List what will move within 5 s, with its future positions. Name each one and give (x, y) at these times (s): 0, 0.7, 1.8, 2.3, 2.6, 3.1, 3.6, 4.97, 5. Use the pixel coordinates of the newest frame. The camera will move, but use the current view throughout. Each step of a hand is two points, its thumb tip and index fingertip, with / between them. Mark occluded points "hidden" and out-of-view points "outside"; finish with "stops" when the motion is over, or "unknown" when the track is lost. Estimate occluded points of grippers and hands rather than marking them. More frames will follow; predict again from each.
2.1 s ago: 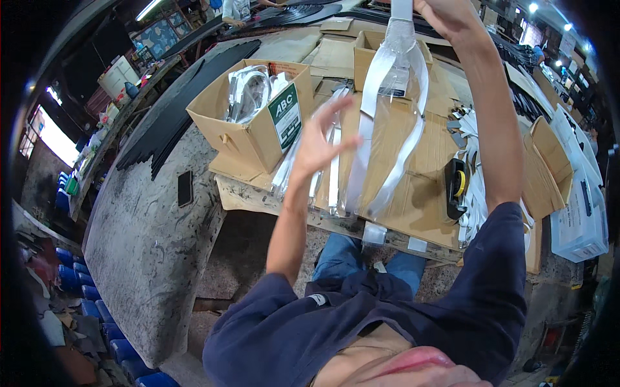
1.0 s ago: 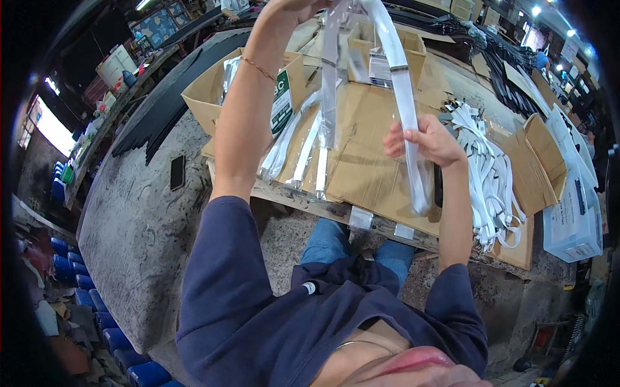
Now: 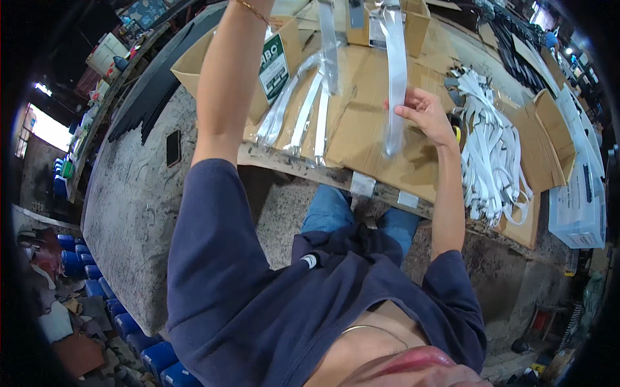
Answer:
white suspenders in clear sleeves: (392, 48) (387, 51) (353, 24) (337, 7) outside (309, 68) (317, 89) (294, 88) (294, 88)
white Y-shaped suspenders: hidden hidden hidden hidden hidden hidden hidden (525, 122) (535, 129)
left hand: outside outside outside (321, 88)/(338, 49) (329, 106)/(339, 75) (297, 161)/(293, 146) (294, 139)/(281, 123) (373, 186)/(373, 176) (379, 185)/(379, 175)
right hand: (396, 109)/(390, 97) (383, 153)/(378, 142) outside unknown

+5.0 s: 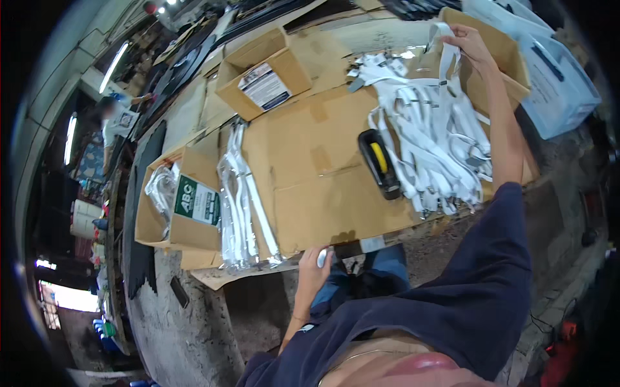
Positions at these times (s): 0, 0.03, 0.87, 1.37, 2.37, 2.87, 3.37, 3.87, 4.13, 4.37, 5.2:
white Y-shaped suspenders: (446, 77) (460, 75) (484, 51) (300, 151) (320, 167) (303, 195) (300, 182) stops
long clear plastic sleeve: hidden hidden hidden hidden hidden hidden hidden hidden (330, 257) (332, 254) (318, 253)
left hand: (333, 254)/(328, 246) (337, 251)/(332, 242) (430, 141)/(390, 85) (316, 235)/(323, 235) (377, 182)/(370, 162) (344, 245)/(344, 238) (272, 352)/(287, 355) (316, 269)/(314, 262) (323, 263)/(322, 259) (325, 260)/(322, 257) (315, 243)/(314, 242)

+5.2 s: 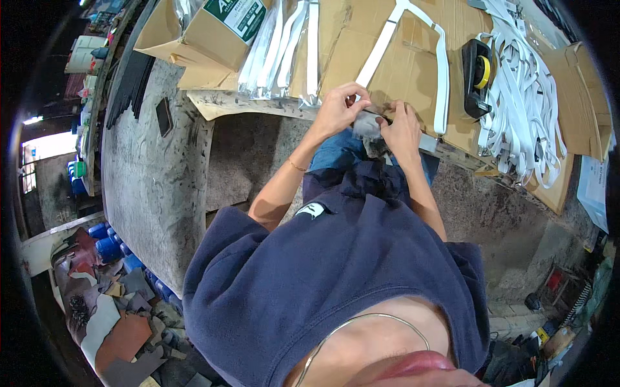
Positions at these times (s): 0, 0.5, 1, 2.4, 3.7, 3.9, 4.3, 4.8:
white Y-shaped suspenders: (387, 34) (387, 34) (387, 34) (357, 34) (369, 42) (374, 42) (381, 40) (374, 42)
long clear plastic sleeve: (364, 116) (301, 78) (162, 215) (310, 138) (338, 143) (338, 139) (341, 124) (351, 110)
left hand: (366, 104)/(365, 101) (167, 47)/(184, 35) (96, 226)/(93, 215) (299, 133)/(297, 133) (343, 121)/(347, 123) (345, 112)/(348, 117) (355, 97)/(352, 97) (368, 60)/(353, 61)
right hand: (383, 120)/(394, 107) (381, 118)/(393, 105) (381, 114)/(393, 103) (335, 119)/(352, 122) (356, 96)/(363, 88) (355, 94)/(352, 93) (367, 66)/(360, 69) (371, 51)/(364, 56)

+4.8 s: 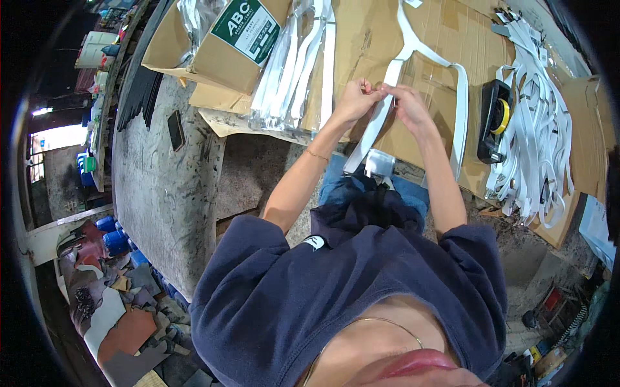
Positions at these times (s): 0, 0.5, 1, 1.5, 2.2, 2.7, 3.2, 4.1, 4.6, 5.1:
white Y-shaped suspenders: (392, 75) (400, 73) (391, 68) (402, 68) (403, 67) (402, 68) (403, 71) (402, 68) (395, 55) (351, 17)
long clear plastic sleeve: (364, 145) (364, 144) (367, 132) (372, 128) (375, 120) (373, 119) (375, 122) (374, 117) (370, 104) (318, 79)
left hand: (385, 94)/(369, 94) (388, 105)/(389, 105) (392, 76)/(394, 79) (401, 70)/(398, 77) (409, 56)/(408, 57) (406, 59)/(405, 61) (417, 59)/(409, 66) (409, 56)/(403, 58) (406, 28)/(406, 34) outside
right hand: (389, 84)/(381, 87) (403, 60)/(398, 63) (398, 56)/(393, 58) (412, 41)/(411, 39) (411, 48)/(409, 51) (410, 35)/(408, 41) (413, 38)/(412, 31) (413, 38)/(411, 31) (420, 46)/(417, 49) (420, 149)/(419, 152)

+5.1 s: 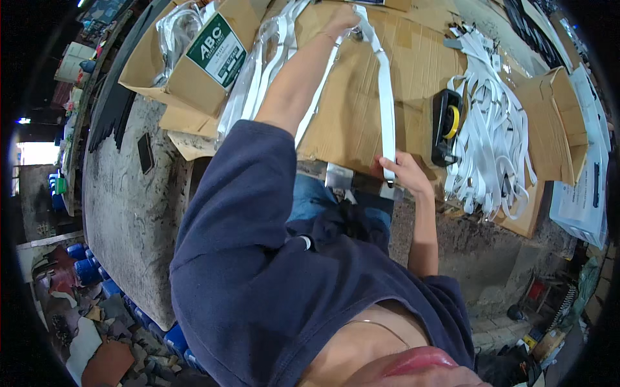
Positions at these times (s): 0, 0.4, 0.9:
white Y-shaped suspenders: (354, 48) (391, 81) (393, 85)
long clear plastic sleeve: (315, 102) (342, 117) (342, 117)
left hand: (397, 34)/(392, 30) (357, 168)/(355, 159) (347, 177)/(351, 173)
right hand: (399, 166)/(398, 170) (406, 157)/(411, 158) (399, 170)/(408, 158)

